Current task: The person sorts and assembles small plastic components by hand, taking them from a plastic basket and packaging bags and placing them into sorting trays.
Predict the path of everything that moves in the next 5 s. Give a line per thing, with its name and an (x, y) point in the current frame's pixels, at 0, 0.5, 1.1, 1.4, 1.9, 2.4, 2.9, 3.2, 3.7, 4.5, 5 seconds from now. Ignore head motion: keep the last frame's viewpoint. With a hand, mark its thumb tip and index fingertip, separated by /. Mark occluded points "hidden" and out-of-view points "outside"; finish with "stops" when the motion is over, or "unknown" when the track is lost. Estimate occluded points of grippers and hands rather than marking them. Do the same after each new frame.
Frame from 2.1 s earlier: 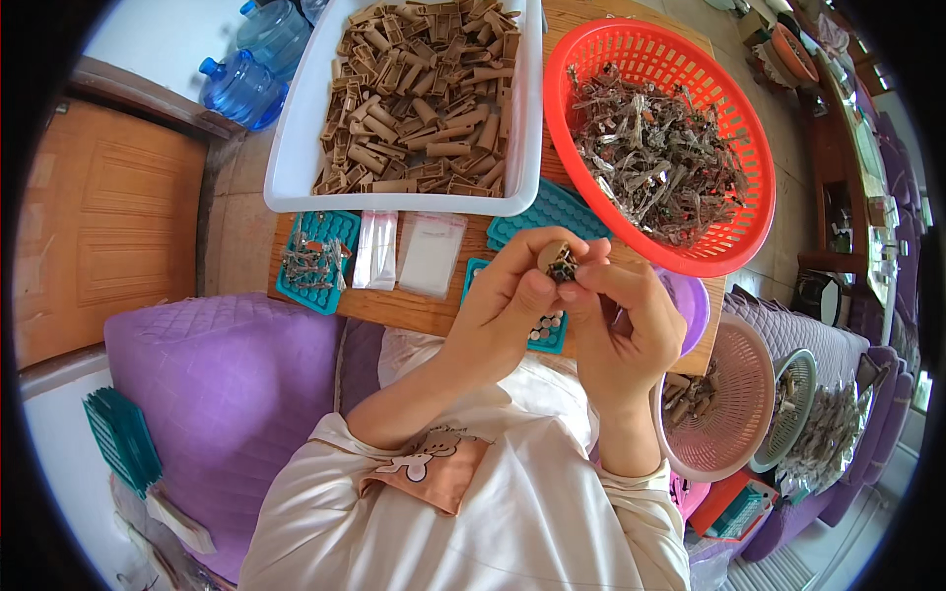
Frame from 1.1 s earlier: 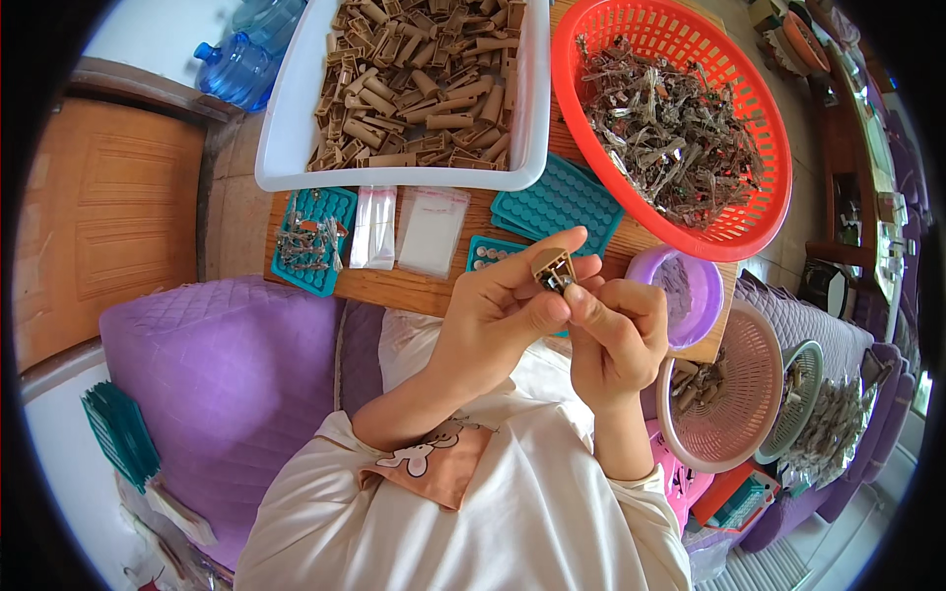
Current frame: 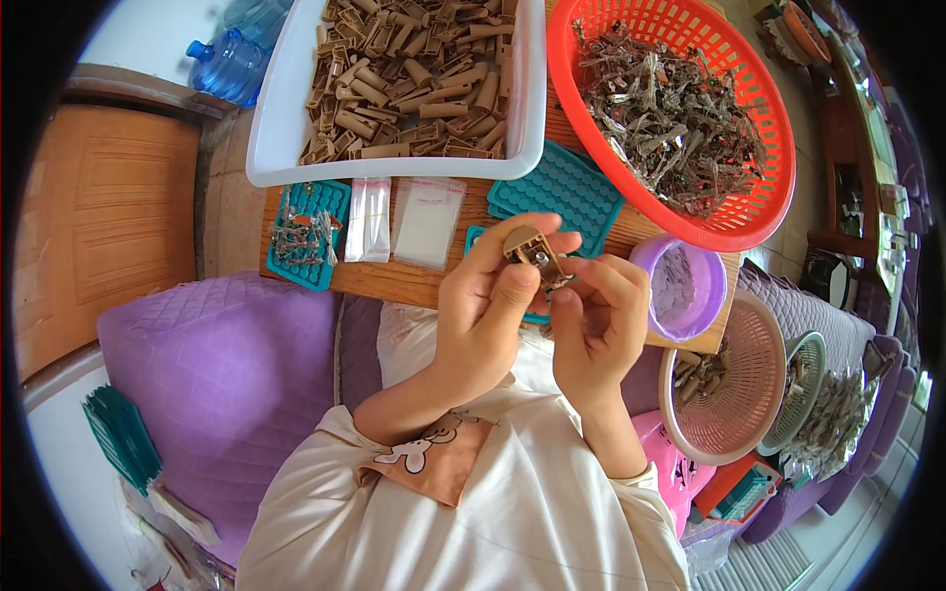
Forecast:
brown plastic half shell: (532, 256) (522, 242) (511, 240) (463, 268) (506, 302) (498, 300) (493, 306) (496, 310) (505, 319) stops
small LED module with wires: (544, 266) (523, 242) (516, 247) (464, 265) (507, 299) (501, 297) (495, 303) (498, 308) (507, 316) stops
left hand: (526, 262)/(544, 217) (500, 223)/(521, 195) (513, 250)/(522, 210) (458, 261)/(472, 230) (506, 294)/(521, 272) (499, 292)/(514, 269) (492, 300)/(509, 275) (494, 304)/(511, 280) (506, 317)/(519, 289) (508, 322)/(520, 304) (516, 328)/(529, 307)
right hand: (564, 290)/(579, 266) (546, 282)/(566, 236) (547, 258)/(554, 219) (585, 272)/(585, 251) (585, 267)/(581, 245) (608, 269)/(604, 241) (590, 298)/(600, 273) (580, 294)/(583, 276) (556, 311)/(563, 302) (573, 297)/(580, 280) (533, 333)/(535, 321)

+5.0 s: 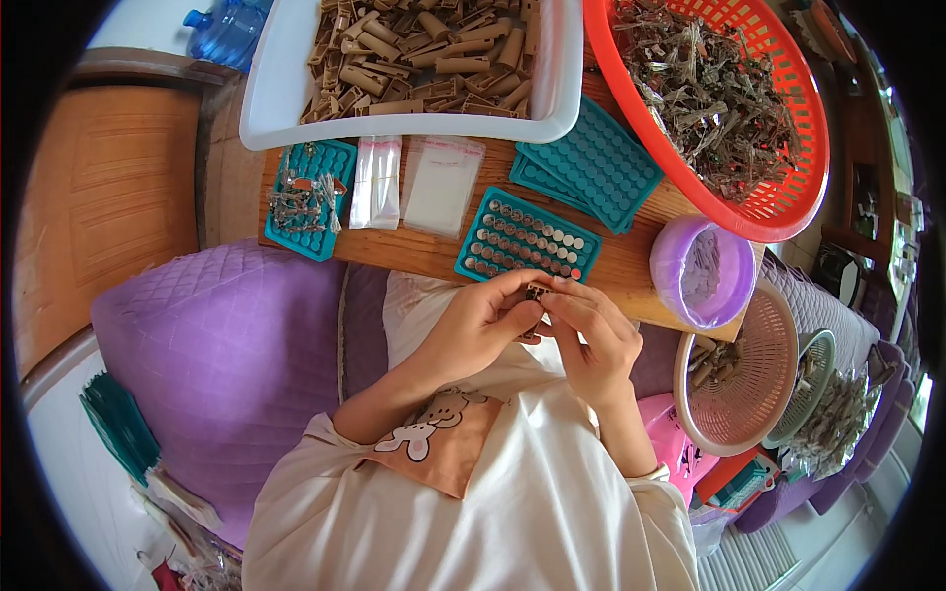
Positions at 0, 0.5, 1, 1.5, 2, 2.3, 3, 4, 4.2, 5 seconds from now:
brown plastic half shell: (532, 298) (521, 303) (529, 302) (536, 325) (480, 270) (471, 279) (466, 266) (497, 227) (533, 247) (542, 275)
brown plastic half shell: hidden hidden hidden hidden hidden hidden hidden (572, 233) (573, 250) (562, 277)
left hand: (538, 306)/(551, 283) (524, 292)/(540, 285) (532, 308)/(548, 281) (536, 338)/(555, 312) (489, 282)/(507, 260) (480, 295)/(491, 260) (477, 287)/(485, 250) (489, 251)/(503, 179) (537, 279)/(546, 206) (559, 314)/(586, 270)
right hand: (555, 312)/(560, 300) (584, 282)/(590, 269) (551, 308)/(560, 304) (547, 307)/(522, 259) (346, 73)/(344, 66) (346, 54)/(337, 56) (429, 53)/(421, 54) (563, 273)/(577, 210) (556, 285)/(577, 235) (505, 309)/(534, 277)

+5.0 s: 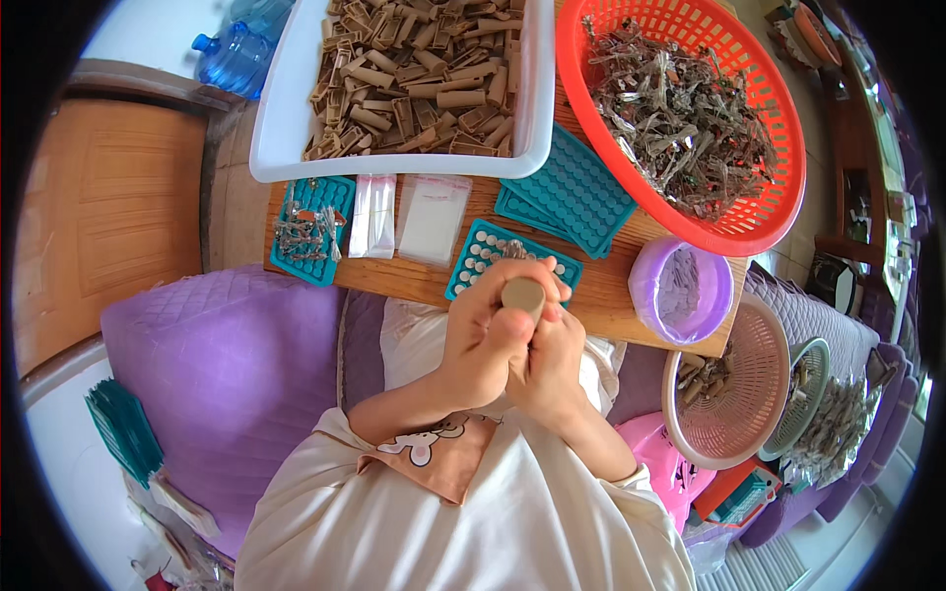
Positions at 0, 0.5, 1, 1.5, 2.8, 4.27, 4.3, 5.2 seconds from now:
brown plastic half shell: (514, 295) (461, 250) (517, 270) (546, 290) (562, 326) hidden hidden hidden
brown plastic half shell: (532, 297) (473, 252) (527, 270) (556, 289) (571, 329) hidden hidden hidden
left hand: (523, 327)/(553, 290) (433, 237)/(490, 230) (492, 246)/(537, 243) (525, 258)/(576, 264) (568, 307)/(589, 310) (599, 284)/(603, 245) (576, 241)/(572, 198) (412, 119)/(407, 99)
right hand: (484, 327)/(510, 298) (674, 289)/(682, 270) (692, 286)/(686, 275) (607, 282)/(615, 271) (594, 314)/(600, 307) (718, 389)/(733, 359) (755, 382)/(767, 362) (691, 68)/(695, 51)

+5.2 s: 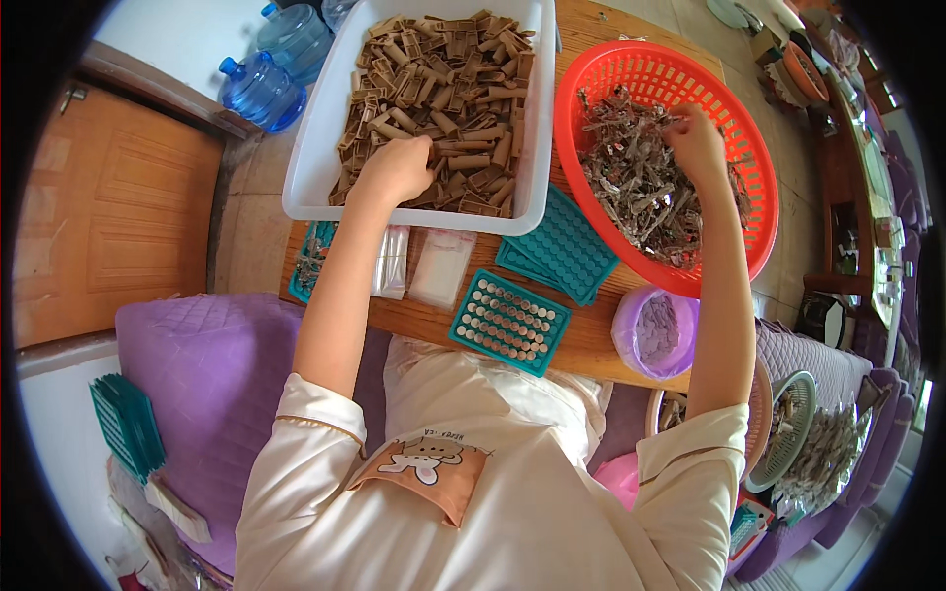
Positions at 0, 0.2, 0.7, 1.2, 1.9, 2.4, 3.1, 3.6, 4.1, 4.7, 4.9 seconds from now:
brown plastic half shell: hidden hidden (482, 158) (546, 285) (520, 315) (503, 324) (528, 329) (534, 323) (518, 303) (518, 288) (533, 288)
small LED module with wires: (673, 126) (723, 89) (739, 181) (611, 276) (567, 308) (564, 319) (549, 339) (546, 334) (527, 312) (521, 292) (533, 294)
left hand: (426, 175)/(422, 155) (426, 181)/(423, 160) (478, 183)/(463, 132) (585, 295)/(590, 249) (559, 320)/(556, 293) (554, 332)/(548, 303) (539, 372)/(539, 307) (543, 363)/(540, 313) (513, 306)/(531, 276) (511, 293)/(519, 259) (534, 304)/(536, 268)
right hand: (672, 128)/(676, 112) (715, 108)/(717, 94) (748, 200)/(745, 166) (625, 285)/(605, 255) (577, 321)/(579, 293) (562, 335)/(579, 312) (550, 351)/(567, 344) (550, 350)/(564, 343) (546, 336)/(554, 306) (532, 313)/(550, 262) (532, 301)/(536, 261)

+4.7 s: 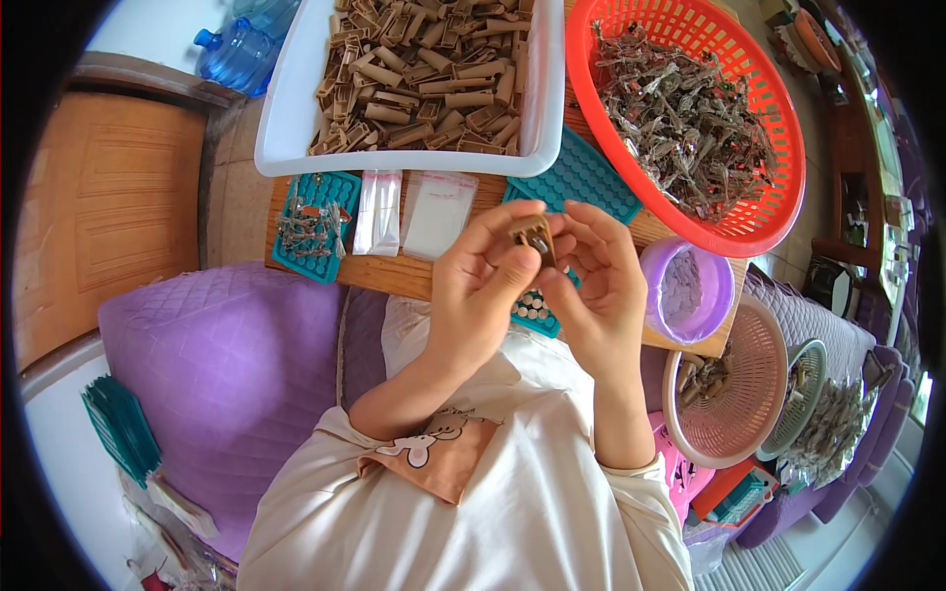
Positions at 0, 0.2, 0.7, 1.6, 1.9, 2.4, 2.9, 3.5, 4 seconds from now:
brown plastic half shell: (534, 241) (550, 240) (487, 249) (519, 304) (519, 301) (525, 298) (509, 300) (527, 310) (493, 290)
small LED module with wires: (538, 245) (552, 248) (490, 246) (522, 297) (520, 295) (526, 295) (510, 292) (527, 308) (492, 288)
left hand: (527, 247)/(534, 206) (553, 259)/(554, 217) (482, 241)/(492, 209) (521, 297)/(533, 279) (519, 301)/(533, 279) (529, 309)/(539, 281) (508, 298)/(521, 279) (530, 325)/(537, 294) (496, 300)/(509, 273)
right hand: (550, 270)/(572, 209) (548, 256)/(553, 208) (565, 307)/(577, 282) (581, 279)/(587, 262) (577, 276)/(579, 259) (550, 305)/(553, 297) (570, 288)/(575, 271) (546, 319)/(552, 308) (495, 218)/(487, 189)

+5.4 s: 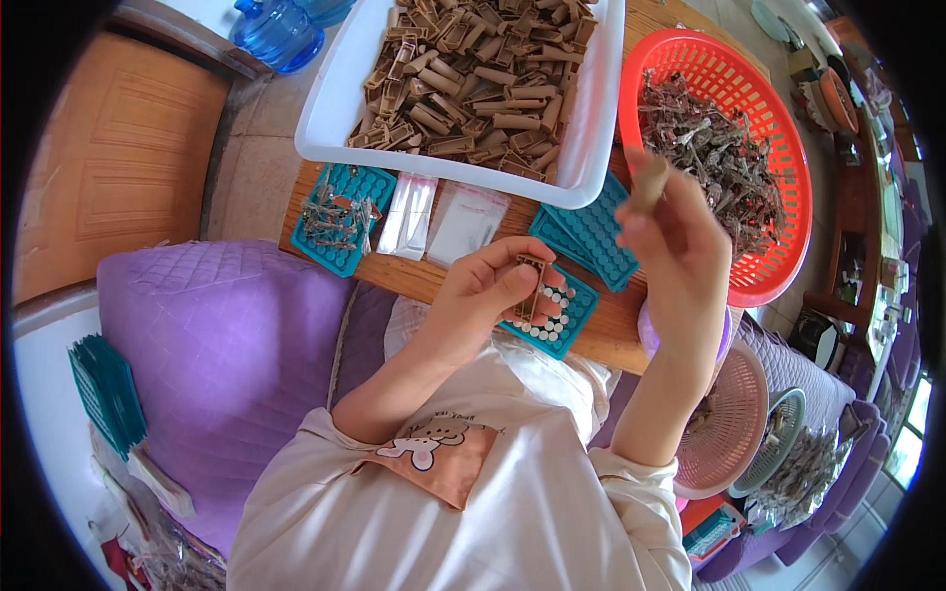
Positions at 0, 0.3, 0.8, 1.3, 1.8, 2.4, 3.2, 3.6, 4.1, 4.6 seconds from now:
brown plastic half shell: (528, 287) (556, 292) (585, 294) (601, 310) (588, 317) (561, 290) (544, 277) (587, 313) (591, 331) (591, 337)
small LED module with wires: (531, 284) (559, 290) (588, 297) hidden hidden hidden hidden hidden hidden hidden
brown plastic half shell: (649, 183) (643, 274) (632, 311) (617, 314) (590, 304) (573, 291) (554, 278) (597, 312) (600, 332) (599, 339)
left hand: (535, 275)/(549, 254) (562, 272)/(578, 259) (578, 280)/(595, 254) (602, 332)/(612, 276) (596, 334)/(604, 300) (574, 298)/(590, 297) (534, 254)/(571, 254) (576, 291)/(602, 285) (589, 299)/(612, 319) (593, 312)/(611, 317)
right hand: (628, 218)/(632, 161) (623, 303)/(645, 257) (618, 333)/(633, 304) (596, 341)/(615, 310) (550, 335)/(560, 313) (541, 338)/(556, 324) (681, 318)/(687, 315) (686, 322)/(690, 318) (629, 313)/(627, 311) (616, 322)/(619, 318)

